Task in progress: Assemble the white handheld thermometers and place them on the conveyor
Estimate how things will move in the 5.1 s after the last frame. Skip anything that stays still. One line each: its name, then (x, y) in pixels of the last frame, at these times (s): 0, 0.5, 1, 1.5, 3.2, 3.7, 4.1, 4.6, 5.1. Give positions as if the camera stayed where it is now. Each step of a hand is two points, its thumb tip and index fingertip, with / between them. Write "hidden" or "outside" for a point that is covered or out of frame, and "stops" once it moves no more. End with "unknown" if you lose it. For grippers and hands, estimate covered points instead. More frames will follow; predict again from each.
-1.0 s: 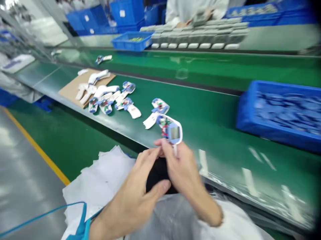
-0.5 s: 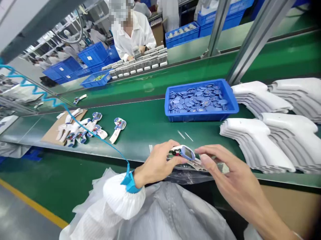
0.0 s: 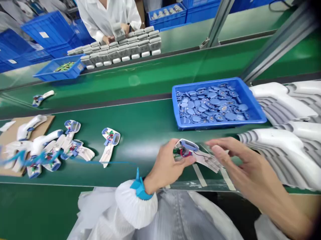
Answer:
open thermometer body with electronics: (195, 153) (176, 153) (194, 165) (177, 167) (162, 183) (146, 183) (131, 184) (142, 179) (154, 155)
white thermometer cover shell: (286, 143) (286, 143) (244, 153) (204, 163) (182, 164) (172, 162) (163, 161) (165, 160) (157, 156)
left hand: (198, 159)/(190, 149) (173, 148)/(176, 149) (185, 154)/(184, 157) (188, 155)/(189, 156) (193, 181)/(186, 164) unknown
right hand: (213, 148)/(210, 150) (216, 146)/(220, 156) unknown

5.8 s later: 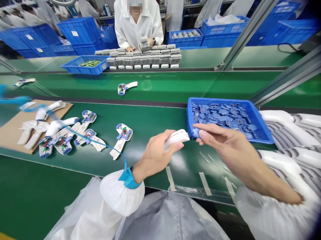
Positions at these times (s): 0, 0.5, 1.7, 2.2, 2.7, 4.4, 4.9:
open thermometer body with electronics: (175, 137) (186, 139) (175, 156) (136, 78) (140, 77) stops
white thermometer cover shell: (175, 140) (187, 142) (175, 157) (136, 77) (140, 76) stops
open thermometer body with electronics: (127, 87) (127, 87) (127, 87) (127, 87) (170, 100) (184, 155) (199, 164)
white thermometer cover shell: (286, 164) (286, 164) (286, 164) (286, 164) (286, 164) (216, 169) (205, 176)
left hand: (181, 143)/(180, 138) (188, 145)/(188, 137) (169, 131)/(162, 144) (137, 77)/(130, 79) (172, 101)/(169, 95) (201, 160)/(196, 156) (203, 172)/(197, 157)
right hand: (198, 132)/(192, 128) (192, 141)/(182, 132) (175, 157)/(173, 158) (201, 166)/(197, 154) (218, 142)/(210, 136) (226, 179)/(223, 165) (203, 181)/(201, 181)

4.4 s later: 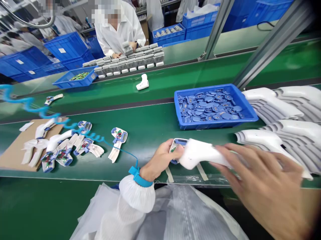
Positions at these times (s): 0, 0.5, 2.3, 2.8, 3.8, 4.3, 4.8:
open thermometer body with electronics: (180, 147) (193, 153) (189, 157) (192, 159) (180, 150) (174, 146) (158, 144)
white thermometer cover shell: (203, 153) (193, 161) (199, 162) (199, 163) (186, 151) (180, 145) (160, 146)
left hand: (188, 147)/(187, 145) (192, 158)/(188, 147) (192, 163)/(184, 144) (190, 162)/(185, 144) (187, 157)/(183, 151) (187, 155)/(180, 144) (155, 150)/(157, 141)
right hand: (216, 161)/(211, 148) (194, 167)/(195, 168) (201, 144)/(199, 174) (195, 160)/(206, 181) (178, 128)/(185, 148) (180, 127)/(179, 142) unknown

